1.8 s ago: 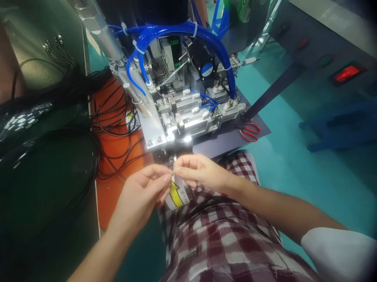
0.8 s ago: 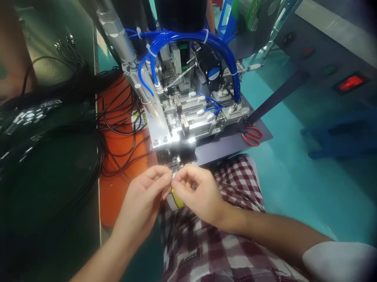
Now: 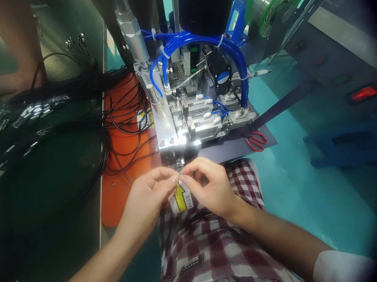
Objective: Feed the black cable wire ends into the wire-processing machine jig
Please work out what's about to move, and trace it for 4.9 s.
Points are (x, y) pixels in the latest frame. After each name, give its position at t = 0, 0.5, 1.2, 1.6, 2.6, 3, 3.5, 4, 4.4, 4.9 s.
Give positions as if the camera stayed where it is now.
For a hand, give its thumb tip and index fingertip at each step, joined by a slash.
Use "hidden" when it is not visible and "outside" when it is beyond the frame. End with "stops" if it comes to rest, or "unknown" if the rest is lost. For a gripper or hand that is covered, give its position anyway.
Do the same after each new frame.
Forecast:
right hand: (182, 176)/(183, 178) (182, 176)/(183, 176) (180, 179)/(185, 181) (186, 178)/(188, 183) (181, 170)/(186, 179) (180, 176)/(186, 178) (175, 183)/(184, 185) (182, 175)/(184, 179) (192, 162)/(194, 168) (187, 170)/(189, 180)

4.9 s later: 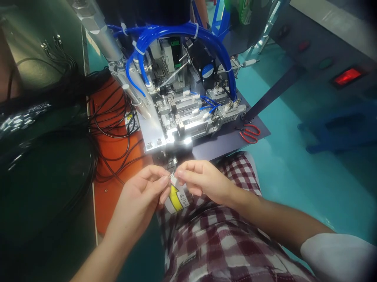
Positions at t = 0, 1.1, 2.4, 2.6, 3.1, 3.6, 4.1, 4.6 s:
black cable with stripped wire ends: (172, 175) (169, 171) (173, 160) (170, 162) (173, 161) stops
left hand: (173, 176)/(167, 182) (171, 169)/(166, 178) (172, 162)/(168, 166) (169, 161)/(167, 166) (167, 170)/(169, 169) (169, 168)/(172, 165) (165, 171)/(171, 165) (162, 172)/(172, 165)
right hand: (174, 171)/(180, 180) (171, 168)/(176, 173) (173, 164)/(176, 168) (172, 164)/(176, 167) (175, 160)/(178, 164) (177, 162)/(182, 165) (176, 160)/(181, 163) (179, 163)/(183, 164)

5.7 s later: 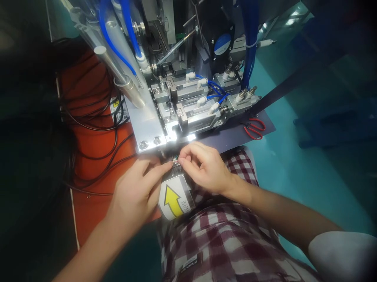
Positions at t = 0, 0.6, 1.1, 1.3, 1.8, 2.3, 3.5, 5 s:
right hand: (184, 159)/(183, 165) (184, 157)/(183, 163) (181, 158)/(184, 163) (182, 160)/(183, 163) (179, 160)/(178, 165) (187, 169)/(177, 162) (182, 159)/(181, 164) (184, 161)/(185, 166)

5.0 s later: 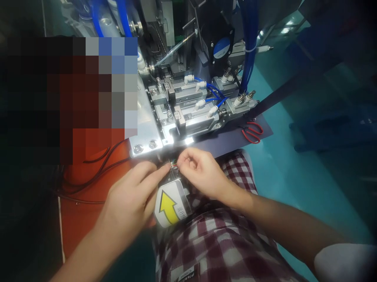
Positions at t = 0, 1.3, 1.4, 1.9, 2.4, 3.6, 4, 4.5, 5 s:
right hand: (182, 166)/(182, 170) (179, 166)/(177, 171) (180, 165)/(178, 170) (179, 163)/(179, 169) (179, 163)/(179, 169) (177, 164)/(172, 164) (177, 163)/(177, 165) (176, 163)/(178, 167) (178, 162)/(178, 168)

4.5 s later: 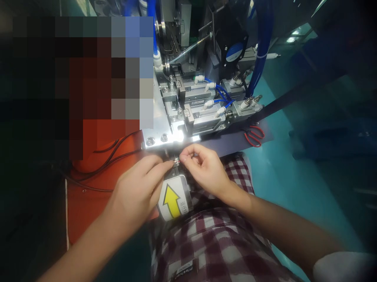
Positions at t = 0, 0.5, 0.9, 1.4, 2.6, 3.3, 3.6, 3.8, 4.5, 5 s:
left hand: (161, 172)/(172, 165) (161, 172)/(173, 165) (160, 172)/(171, 165) (161, 172)/(171, 164) (161, 172)/(171, 164) (162, 174)/(173, 164) (163, 173)/(175, 164) (161, 173)/(174, 163) (157, 177)/(173, 163) (155, 182)/(173, 163)

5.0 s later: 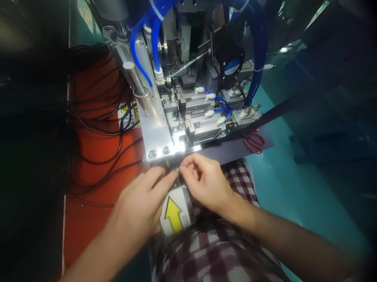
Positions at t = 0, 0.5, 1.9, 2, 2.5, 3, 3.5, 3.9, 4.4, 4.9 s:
left hand: (157, 194)/(175, 173) (158, 192)/(175, 174) (152, 191)/(172, 174) (153, 191)/(172, 174) (155, 191)/(172, 174) (155, 189)/(171, 174) (158, 187)/(171, 176) (158, 187)/(170, 175) (159, 187)/(170, 176) (164, 186)/(170, 177)

